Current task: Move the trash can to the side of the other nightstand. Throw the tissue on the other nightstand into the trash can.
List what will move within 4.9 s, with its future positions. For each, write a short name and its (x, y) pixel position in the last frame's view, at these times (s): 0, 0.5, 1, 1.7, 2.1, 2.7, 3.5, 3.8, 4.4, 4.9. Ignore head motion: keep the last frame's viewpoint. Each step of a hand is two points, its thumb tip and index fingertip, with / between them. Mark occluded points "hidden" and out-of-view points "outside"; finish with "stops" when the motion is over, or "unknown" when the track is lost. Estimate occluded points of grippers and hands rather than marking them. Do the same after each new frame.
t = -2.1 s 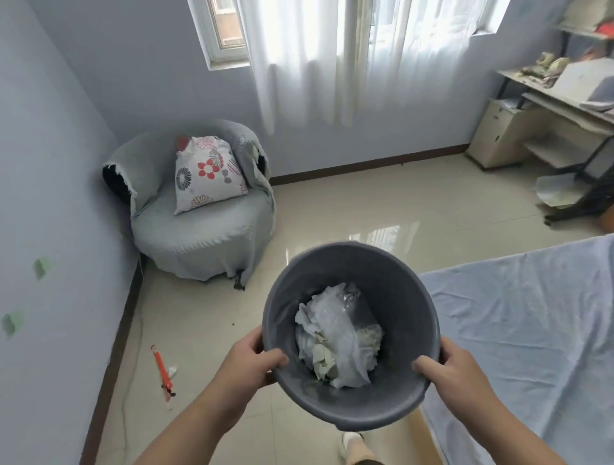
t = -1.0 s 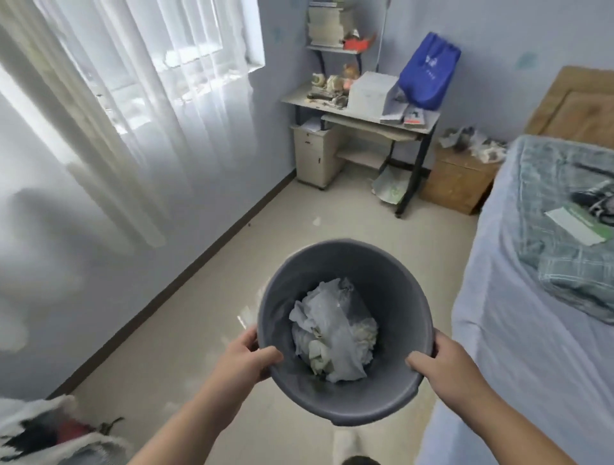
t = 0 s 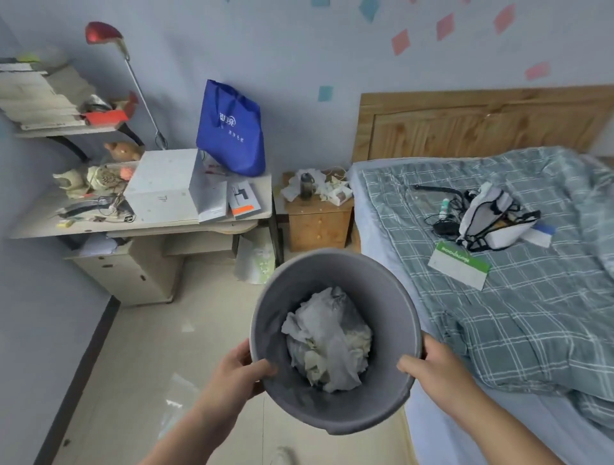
gray plastic trash can: (336, 340) (350, 228) (334, 178) (319, 228) (313, 246) (315, 239) stops
white tissue: hidden hidden hidden (302, 174) (302, 174) (302, 174) (302, 174) (302, 174) (301, 167) (296, 163)
left hand: (275, 374)/(282, 349) (311, 234)/(316, 226) (307, 186)/(309, 182) (302, 242)/(302, 238) (297, 259)/(298, 255) (299, 235)/(295, 234) (294, 178)/(293, 175) (298, 173)/(295, 171) (296, 169)/(298, 166) (293, 168)/(295, 164)
right hand: (403, 367)/(396, 357) (389, 243)/(386, 243) (364, 181)/(362, 181) (342, 226)/(339, 224) (332, 245)/(331, 245) (335, 237)/(338, 236) (327, 170)/(326, 168) (317, 175)/(317, 170) (324, 167)/(322, 166) (323, 170)/(322, 170)

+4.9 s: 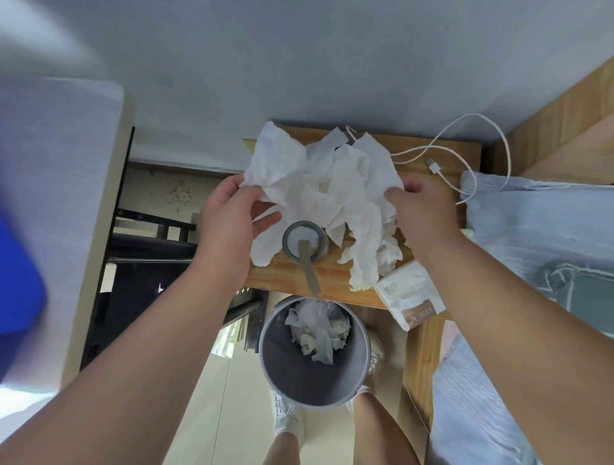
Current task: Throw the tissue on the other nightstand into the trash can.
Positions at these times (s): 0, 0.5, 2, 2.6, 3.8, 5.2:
white tissue: (275, 161) (244, 214) (306, 333) (306, 333) (306, 333) hidden
white tissue: (372, 177) (429, 204) hidden hidden hidden hidden
white tissue: (266, 245) (266, 245) (266, 245) (263, 218) (259, 306) (301, 363)
crumpled white tissue: (369, 251) (369, 251) (369, 251) (369, 235) (388, 315) (324, 375)
left hand: (258, 194)/(264, 184) (217, 253)/(224, 234) (265, 311)/(277, 311) (282, 254)/(272, 228) (239, 333)/(247, 328) (279, 342)/(290, 341)
right hand: (388, 188)/(382, 191) (470, 222)/(463, 214) (371, 326)/(362, 325) (367, 250)/(379, 213) (424, 311)/(426, 301) (369, 358)/(361, 354)

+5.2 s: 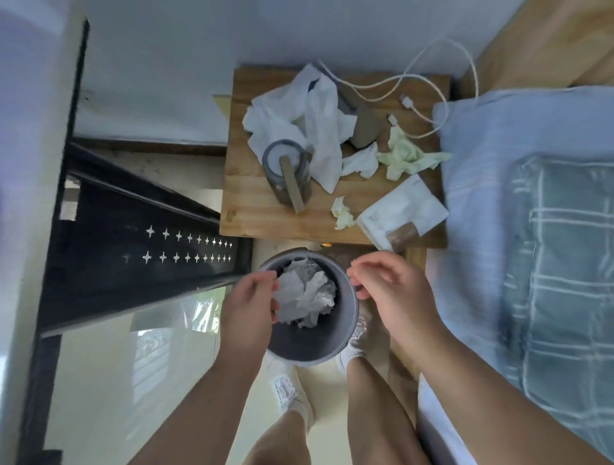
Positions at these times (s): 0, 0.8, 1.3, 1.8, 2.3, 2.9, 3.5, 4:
white tissue: (271, 132) (276, 137) (272, 124) (212, 161) (270, 307) (295, 299) (306, 299) (306, 299)
white tissue: (324, 132) (324, 136) (346, 115) (396, 130) (335, 296) (326, 296) (330, 288) (330, 288)
white tissue: (288, 96) (288, 96) (288, 96) (288, 96) (288, 96) (288, 96) (288, 96) (280, 105)
left hand: (266, 276)/(278, 272) (266, 122)/(255, 119) (262, 109)/(258, 91) (198, 148)/(196, 133) (256, 304)/(259, 309) (277, 309)/(271, 300) (236, 173)/(247, 171) (277, 137)/(259, 104)
right hand: (359, 269)/(350, 268) (316, 125)/(334, 114) (356, 91)/(352, 90) (402, 114)/(394, 115) (345, 290)/(344, 293) (325, 299)/(333, 284) (357, 169)/(351, 161) (337, 134)/(333, 100)

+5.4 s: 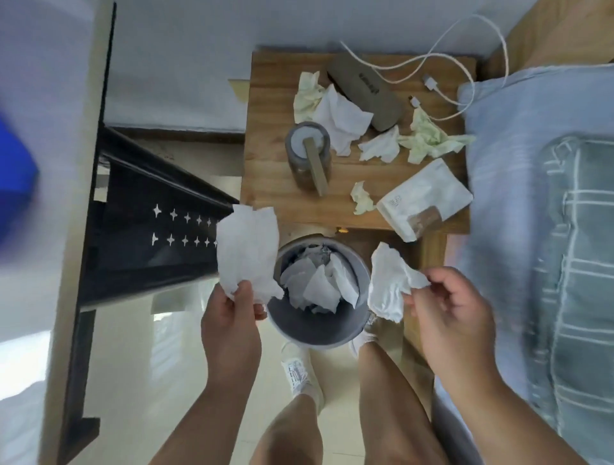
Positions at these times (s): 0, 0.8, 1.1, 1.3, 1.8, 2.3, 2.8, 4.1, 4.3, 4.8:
white tissue: (248, 251) (298, 286) (300, 283) (300, 283) (300, 283) (300, 283) (300, 283) hidden hidden hidden
white tissue: (391, 281) (333, 282) (333, 279) (333, 279) (333, 279) (333, 279) (333, 279) hidden hidden hidden
crumpled pale yellow tissue: (308, 97) (308, 97) (308, 97) (308, 97) (308, 97) (282, 82) (248, 194) (302, 281) stops
crumpled pale green tissue: (432, 138) (432, 138) (432, 138) (432, 138) (419, 139) (423, 136) (398, 184) (342, 281) stops
left hand: (241, 282)/(253, 283) (289, 310)/(288, 297) (267, 240)/(279, 238) (259, 177)/(271, 178) (297, 102)/(290, 75) (287, 83)/(274, 56) (257, 192)/(251, 171) (269, 197)/(265, 179) (280, 143)/(274, 128) (321, 127)/(323, 95)
right hand: (418, 289)/(410, 277) (358, 302)/(356, 286) (383, 244)/(380, 234) (396, 172)/(395, 162) (413, 148)/(424, 112) (425, 127)/(426, 106) (405, 162)/(412, 141) (375, 214)/(374, 211) (388, 159)/(391, 148) (349, 190)/(364, 147)

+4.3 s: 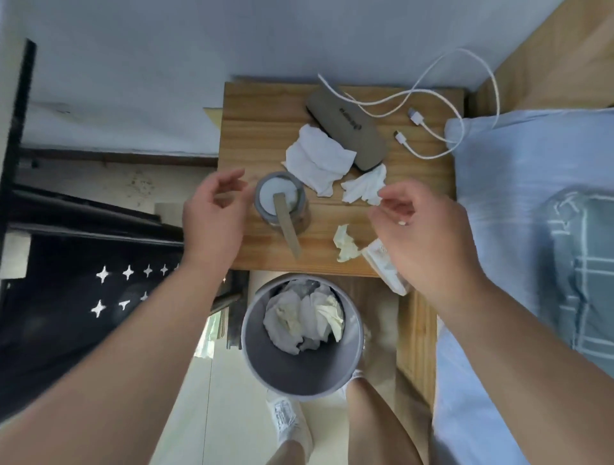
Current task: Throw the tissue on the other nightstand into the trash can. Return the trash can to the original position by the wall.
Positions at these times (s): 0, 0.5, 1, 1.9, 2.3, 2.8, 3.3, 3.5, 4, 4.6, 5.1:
gray plastic trash can: (302, 337) (302, 337) (302, 337) (302, 337) (302, 337) (302, 337) (304, 334) (305, 337) (326, 462) hidden hidden
white tissue: (319, 159) (319, 159) (314, 165) (238, 274) (277, 334) (285, 321) (285, 321) (285, 321) hidden hidden hidden
small white and yellow tissue scraps: (366, 185) (366, 185) (353, 202) (363, 295) (331, 351) (316, 335) hidden hidden hidden hidden hidden
left hand: (253, 186)/(244, 170) (300, 164)/(302, 128) (291, 161)/(294, 156) (230, 300)/(229, 301) (263, 357)/(262, 356) (266, 353)/(269, 356) (259, 349)/(249, 335) (252, 356)/(257, 341) outside unknown
right hand: (372, 209)/(376, 196) (330, 237)/(347, 186) (363, 209)/(351, 191) (363, 302)/(365, 288) (333, 356)/(335, 347) (336, 355)/(339, 346) (357, 340)/(355, 336) (350, 337)/(354, 338) (451, 464)/outside unknown

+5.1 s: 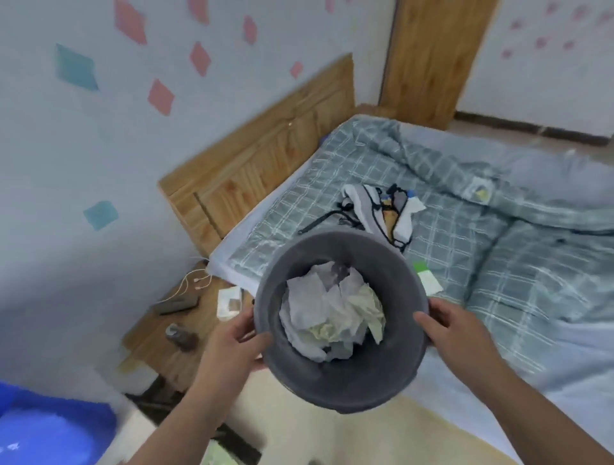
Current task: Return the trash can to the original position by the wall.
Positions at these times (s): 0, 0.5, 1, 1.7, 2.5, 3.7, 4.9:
gray plastic trash can: (341, 319) outside hidden hidden hidden outside outside
left hand: (274, 340)/(276, 307) outside unknown

